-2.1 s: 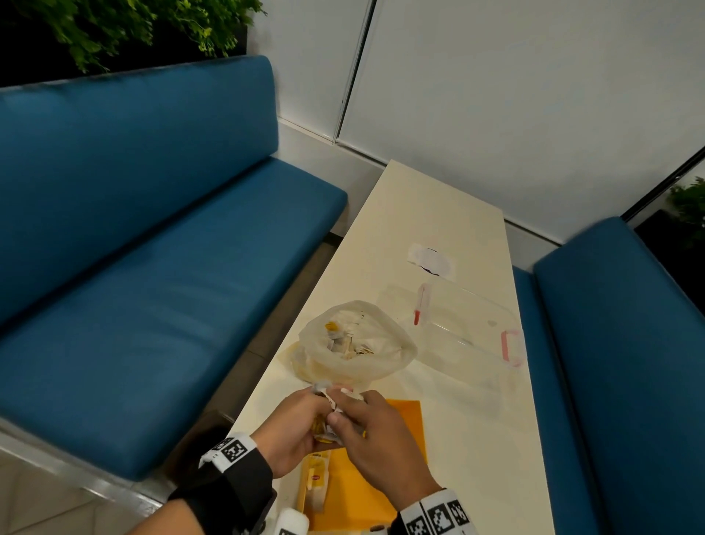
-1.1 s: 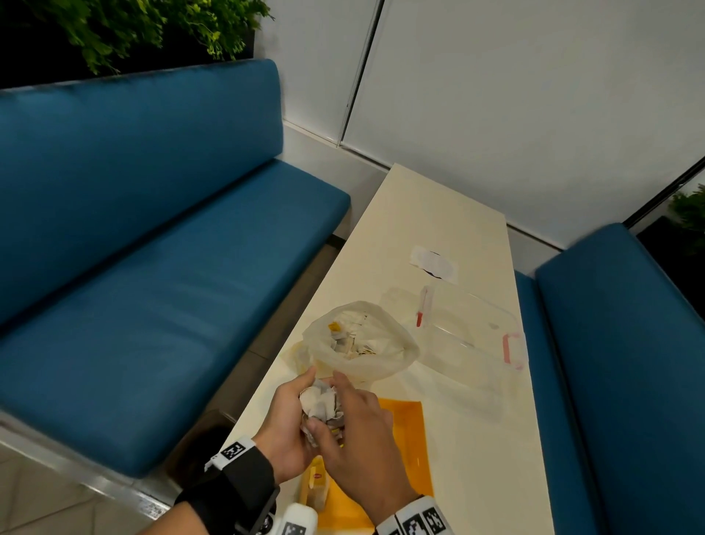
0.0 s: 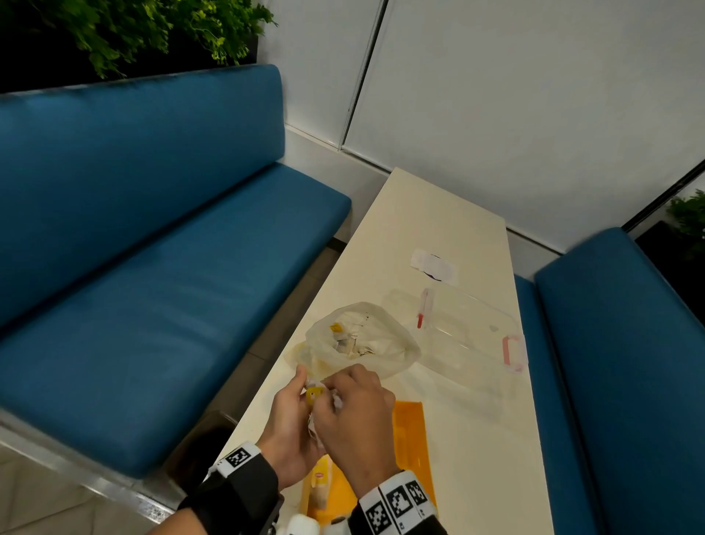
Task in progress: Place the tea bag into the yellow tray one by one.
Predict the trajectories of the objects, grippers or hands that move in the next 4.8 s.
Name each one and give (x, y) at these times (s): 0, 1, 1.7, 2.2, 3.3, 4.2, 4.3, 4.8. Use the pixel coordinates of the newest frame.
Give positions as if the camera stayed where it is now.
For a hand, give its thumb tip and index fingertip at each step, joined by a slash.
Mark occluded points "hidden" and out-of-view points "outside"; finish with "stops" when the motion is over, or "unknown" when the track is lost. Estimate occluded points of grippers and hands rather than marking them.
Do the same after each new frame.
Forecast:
bunch of tea bags: (315, 410) (299, 426) (291, 451) (291, 467) stops
yellow-tagged tea bag: (315, 394) (361, 433) (337, 492) (321, 506) (321, 504) (320, 504) (320, 505) (321, 499)
left hand: (305, 368)/(352, 388) (326, 394)/(323, 396) (321, 423)/(317, 424) (325, 450)/(312, 441) stops
right hand: (321, 388)/(315, 382) (367, 428)/(363, 428) (338, 486)/(333, 481) (322, 487)/(314, 477) (323, 504)/(334, 484) (326, 506)/(335, 471) (324, 499)/(334, 477) (322, 492)/(333, 474)

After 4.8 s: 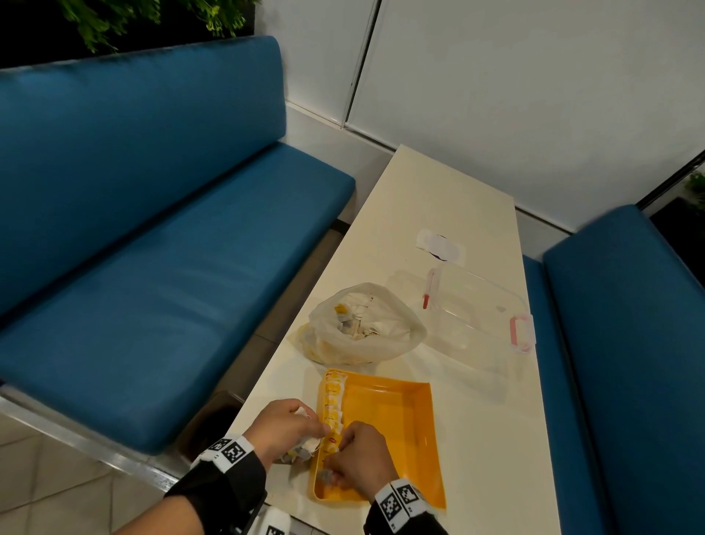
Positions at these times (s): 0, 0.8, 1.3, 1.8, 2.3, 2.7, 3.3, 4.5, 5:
bunch of tea bags: (300, 449) (302, 424) (305, 411) (313, 405) (312, 401) (305, 405) (299, 420) (293, 423) (322, 409)
yellow-tagged tea bag: hidden hidden (322, 398) (339, 382) (341, 375) (356, 384) (347, 448) (332, 465) hidden
left hand: (329, 430)/(319, 424) (327, 379)/(326, 399) (323, 362)/(333, 387) (336, 384)/(340, 381) (333, 360)/(342, 380) (329, 370)/(332, 380) (331, 403)/(316, 398) (314, 384)/(309, 410) (321, 357)/(336, 388)
right hand: (328, 469)/(338, 452) (326, 399)/(330, 388) (327, 401)/(328, 388) (341, 395)/(342, 375) (346, 376)/(342, 372) (367, 379)/(368, 378) (357, 442)/(356, 442) (326, 468)/(349, 446) (315, 421)/(316, 392)

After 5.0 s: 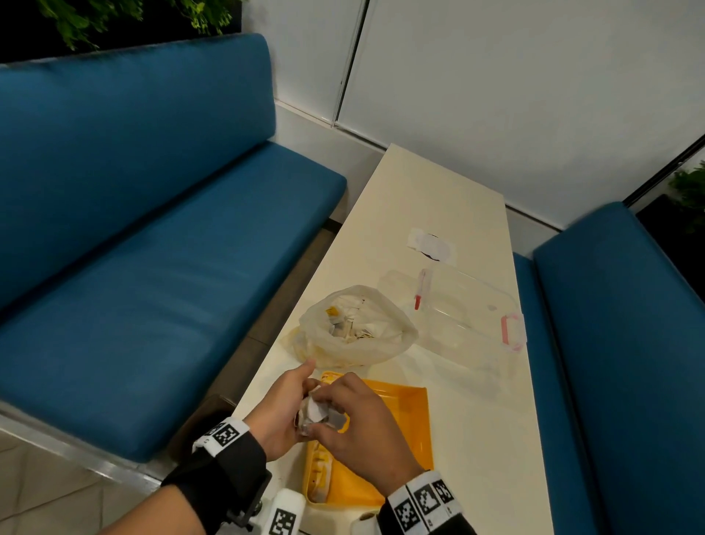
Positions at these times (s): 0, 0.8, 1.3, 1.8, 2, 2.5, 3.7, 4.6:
bunch of tea bags: (314, 415) (314, 404) (321, 409) (298, 413) (298, 420) (305, 420) (304, 422) (301, 407)
yellow-tagged tea bag: hidden (341, 384) (344, 381) (367, 392) (360, 404) (351, 397) (347, 392) hidden
left hand: (313, 361)/(327, 393) (327, 369)/(346, 380) (340, 383)/(337, 381) (320, 396)/(308, 391) (321, 407)/(306, 399) (324, 416)/(317, 399) (324, 416)/(316, 403) (317, 362)/(327, 380)
right hand: (306, 427)/(307, 398) (359, 377)/(358, 371) (346, 382)/(349, 377) (379, 390)/(372, 389) (378, 399)/(366, 401) (366, 390)/(358, 394) (352, 398)/(347, 396) (320, 413)/(306, 386)

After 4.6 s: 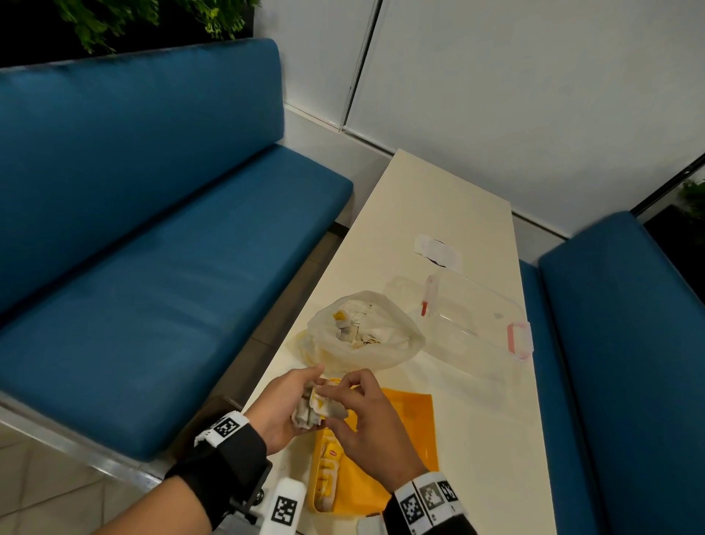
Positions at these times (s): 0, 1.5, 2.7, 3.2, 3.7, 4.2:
bunch of tea bags: (307, 411) (315, 396) (312, 412) (314, 411) (318, 409) (324, 406)
yellow-tagged tea bag: (328, 406) (358, 391) (355, 402) (351, 403) hidden hidden
yellow-tagged tea bag: hidden hidden hidden hidden (336, 399) (353, 395)
left hand: (324, 367)/(333, 385) (330, 370)/(332, 375) (329, 394)/(324, 396) (328, 395)/(324, 396) (341, 383)/(337, 386) (344, 378)/(353, 384)
right hand: (327, 418)/(314, 390) (355, 395)/(355, 387) (359, 410)/(361, 412) (352, 398)/(356, 409) (351, 391)/(353, 388) (357, 403)/(356, 375)

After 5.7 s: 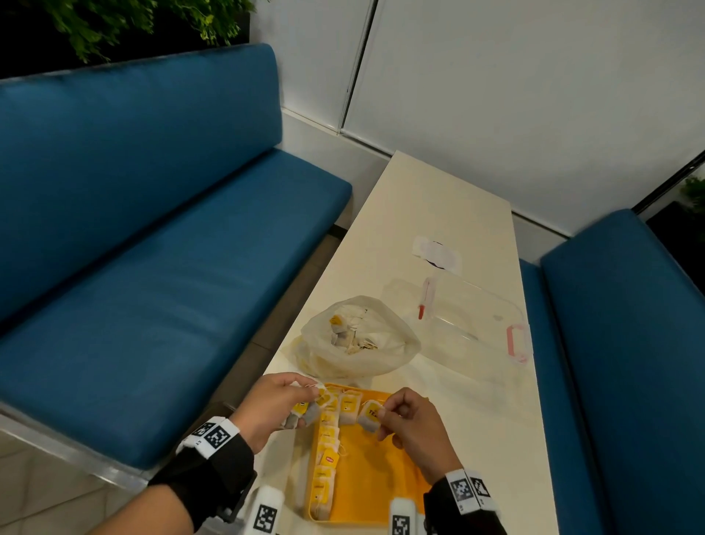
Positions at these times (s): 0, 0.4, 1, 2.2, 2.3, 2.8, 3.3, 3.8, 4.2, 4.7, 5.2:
bunch of tea bags: (304, 408) (296, 415) (306, 406) (308, 413) (308, 414) (297, 417) (319, 419) (298, 399) (302, 413) (304, 411) (297, 403)
yellow-tagged tea bag: (371, 415) (364, 429) (348, 418) hidden hidden (345, 415) stops
yellow-tagged tea bag: hidden hidden hidden (326, 400) (327, 401) (346, 406) (346, 405) (365, 429) (348, 431) (344, 431) (341, 433)
left hand: (317, 393)/(318, 393) (316, 399)/(310, 402) (328, 415)/(315, 400) (327, 410)/(332, 399) (328, 412)/(333, 401) (317, 406)/(322, 394) (343, 410)/(337, 408) (324, 396)/(316, 393) (324, 413)/(313, 400) (326, 415)/(317, 402) (318, 417)/(319, 369)
right hand: (380, 413)/(386, 414) (373, 431)/(373, 426) (354, 425)/(357, 414) (334, 403)/(335, 396) (337, 402)/(338, 400) (355, 402)/(359, 404) (354, 403)/(355, 402) (374, 427)/(375, 427) (354, 428)/(353, 429) (349, 424)/(351, 424) (355, 407)/(353, 401)

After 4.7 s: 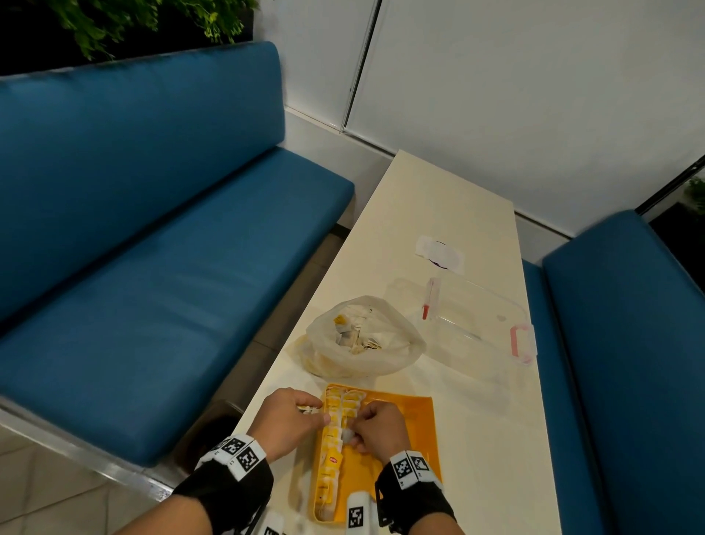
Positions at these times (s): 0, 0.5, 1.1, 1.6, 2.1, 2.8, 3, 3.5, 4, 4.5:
bunch of tea bags: (308, 410) (303, 403) (324, 430) (311, 438) (301, 432) (322, 407) (307, 395) (300, 416) (303, 415) (295, 425)
yellow-tagged tea bag: hidden hidden (332, 407) (342, 404) (365, 398) (355, 402) (362, 410) (350, 449) (348, 447) (347, 443)
left hand: (330, 414)/(322, 402) (324, 416)/(325, 369) (350, 428)/(357, 400) (340, 413)/(350, 416) (332, 395)/(334, 414) (355, 410)/(352, 411) (336, 391)/(334, 399) (326, 417)/(315, 416) (327, 419)/(319, 417) (306, 371)/(323, 376)
right hand: (354, 424)/(356, 424) (360, 407)/(358, 401) (347, 401)/(346, 400) (365, 410)/(343, 386) (368, 399)/(371, 400) (360, 403)/(360, 405) (369, 408)/(369, 411) (355, 449)/(358, 447) (350, 441)/(355, 435) (352, 414)/(354, 411)

